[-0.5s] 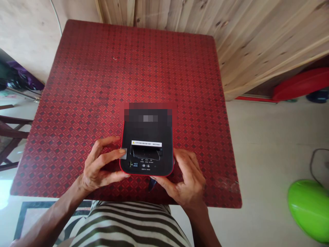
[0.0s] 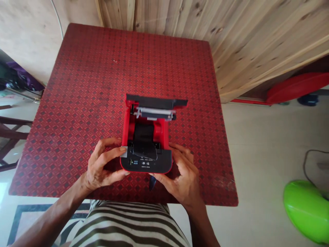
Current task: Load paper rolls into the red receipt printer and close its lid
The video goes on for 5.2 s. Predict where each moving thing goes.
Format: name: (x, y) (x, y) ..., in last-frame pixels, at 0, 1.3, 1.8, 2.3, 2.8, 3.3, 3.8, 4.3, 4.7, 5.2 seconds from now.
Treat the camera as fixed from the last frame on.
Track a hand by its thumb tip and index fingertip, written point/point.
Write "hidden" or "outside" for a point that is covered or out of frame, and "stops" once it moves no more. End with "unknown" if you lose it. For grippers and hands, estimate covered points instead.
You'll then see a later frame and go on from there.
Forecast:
black paper roll with narrow core: (144, 132) (136, 131) (135, 128) (135, 130) (137, 127) (199, 116) (173, 120) stops
black paper roll with wide core: (173, 162) (173, 162) (173, 162) (173, 162) (173, 162) (173, 162) (173, 162) (174, 162) (139, 135) (135, 130)
right hand: (150, 167)/(161, 148) (140, 128)/(135, 128) (139, 124)/(134, 126) (140, 120)/(133, 121) (140, 125)/(133, 124) (190, 120)/(197, 110) (172, 130)/(176, 117) (169, 163)/(166, 154) (148, 136)/(141, 134) (143, 126)/(138, 129)

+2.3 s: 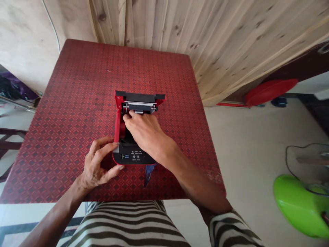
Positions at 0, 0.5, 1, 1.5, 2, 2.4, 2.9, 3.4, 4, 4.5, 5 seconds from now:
red receipt printer's black lid: (139, 102) (139, 102) (139, 102) (139, 102) (139, 102) (139, 102) (139, 102) (139, 102) (139, 102) (142, 109) (137, 122)
black paper roll with narrow core: (129, 130) (130, 127) (181, 114) (162, 120) stops
black paper roll with wide core: (162, 155) (162, 155) (162, 155) (162, 155) (163, 155) (132, 130) (130, 129) (127, 128) (134, 129) (135, 130) hidden
left hand: (122, 162)/(116, 144) (122, 163)/(116, 143) (122, 161)/(116, 143) (122, 162)/(116, 143) (122, 161)/(117, 143) (122, 164)/(117, 144) (122, 164)/(117, 144) (121, 163)/(117, 144) (119, 157)/(115, 131) (131, 116)/(134, 96) (131, 172)/(135, 136)
right hand: (133, 121)/(126, 123) (133, 125)/(126, 125) (175, 118)/(180, 110) (162, 129)/(165, 118) (161, 160)/(157, 151) (140, 133)/(134, 133) (136, 127)/(132, 130) (134, 136)/(124, 135) (135, 150)/(129, 149) (140, 152)/(131, 150) (141, 153)/(135, 148)

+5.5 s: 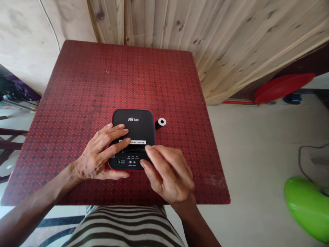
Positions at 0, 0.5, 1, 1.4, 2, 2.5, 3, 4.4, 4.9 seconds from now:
red receipt printer's black lid: (133, 126) (135, 105) stops
black paper roll with narrow core: (160, 123) (160, 123) (160, 123) (160, 123) (160, 123) (160, 123) (160, 123) (159, 125) (131, 137)
black paper roll with wide core: hidden hidden hidden hidden (131, 134) (127, 134) (130, 131) (160, 150) (160, 150)
left hand: (128, 175)/(129, 141) (116, 167)/(111, 154) (117, 167)/(112, 152) stops
right hand: (146, 160)/(145, 149) (160, 158)/(152, 152) (159, 153)/(150, 151) (159, 153)/(150, 150) (159, 153)/(149, 150) (132, 134)/(127, 135) (129, 134)/(127, 133) (158, 129)/(158, 121) (141, 143)/(134, 134)

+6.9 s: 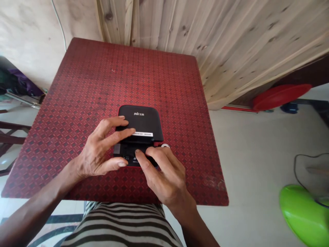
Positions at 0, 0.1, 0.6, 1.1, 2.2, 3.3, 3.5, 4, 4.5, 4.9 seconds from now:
red receipt printer's black lid: (140, 123) (138, 125) (139, 125) (142, 102) stops
black paper roll with narrow core: hidden hidden hidden hidden hidden (132, 130) (131, 130) (182, 127) (169, 122) (167, 122)
left hand: (125, 164)/(134, 130) (128, 170)/(134, 136) (132, 172)/(135, 138) (121, 164)/(118, 149) (123, 167)/(116, 148) (122, 164)/(117, 148) stops
right hand: (145, 157)/(135, 154) (145, 158)/(135, 154) (145, 157)/(138, 149) (187, 147)/(178, 145) (172, 143)/(170, 143) (136, 128)/(132, 130) (135, 128)/(131, 129) (170, 134)/(173, 122) (166, 125)/(168, 119) (174, 144)/(173, 134)

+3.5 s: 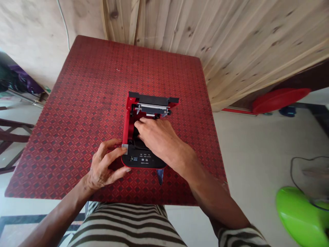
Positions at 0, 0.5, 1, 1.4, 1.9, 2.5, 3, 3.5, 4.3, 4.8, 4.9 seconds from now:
red receipt printer's black lid: (153, 104) (153, 104) (153, 104) (153, 104) (153, 104) (153, 104) (153, 104) (153, 104) (153, 104) (147, 124) (147, 124)
black paper roll with narrow core: (137, 130) (195, 130) (175, 124) stops
black paper roll with wide core: (171, 151) (171, 151) (171, 151) (171, 151) (198, 157) (140, 132) (140, 131) (141, 139) (144, 134) hidden hidden
left hand: (129, 166)/(125, 149) (129, 164)/(125, 148) (128, 163)/(124, 148) (129, 164)/(125, 148) (129, 164)/(125, 148) (129, 166)/(125, 149) (128, 166)/(125, 148) (128, 165)/(125, 148) (148, 127)/(139, 80) (141, 175)/(147, 138) (140, 174)/(146, 138)
right hand: (141, 129)/(136, 129) (180, 137)/(183, 124) (173, 127)/(174, 121) (180, 146)/(179, 136) (183, 160)/(181, 142) (144, 130)/(140, 135) (145, 128)/(140, 133) (134, 142)/(129, 134) (150, 153)/(140, 150) (150, 159)/(139, 153) (150, 159)/(140, 153)

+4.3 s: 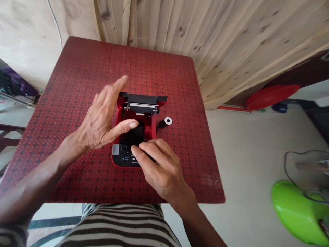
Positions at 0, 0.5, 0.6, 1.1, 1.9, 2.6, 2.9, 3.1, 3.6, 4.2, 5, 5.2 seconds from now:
red receipt printer's black lid: (142, 103) (138, 124) (138, 124) (137, 124) (141, 103) stops
black paper roll with wide core: (135, 134) hidden hidden hidden hidden hidden (134, 132) (134, 132) (131, 131) (130, 127) (178, 157) (161, 158)
left hand: (135, 126)/(126, 80) (132, 174)/(136, 137) (132, 173)/(136, 137) (133, 167)/(135, 138) (119, 164)/(116, 147) (122, 165)/(116, 148) (121, 165)/(116, 147) stops
right hand: (140, 152)/(131, 150) (140, 158)/(130, 152) (141, 158)/(130, 152) (138, 156)/(134, 149) (147, 167)/(153, 146) (148, 167)/(152, 147) (161, 167)/(160, 146) (154, 146)/(149, 138) (135, 125)/(129, 123) (135, 124)/(129, 122) (171, 163)/(178, 151) (156, 162)/(159, 155)

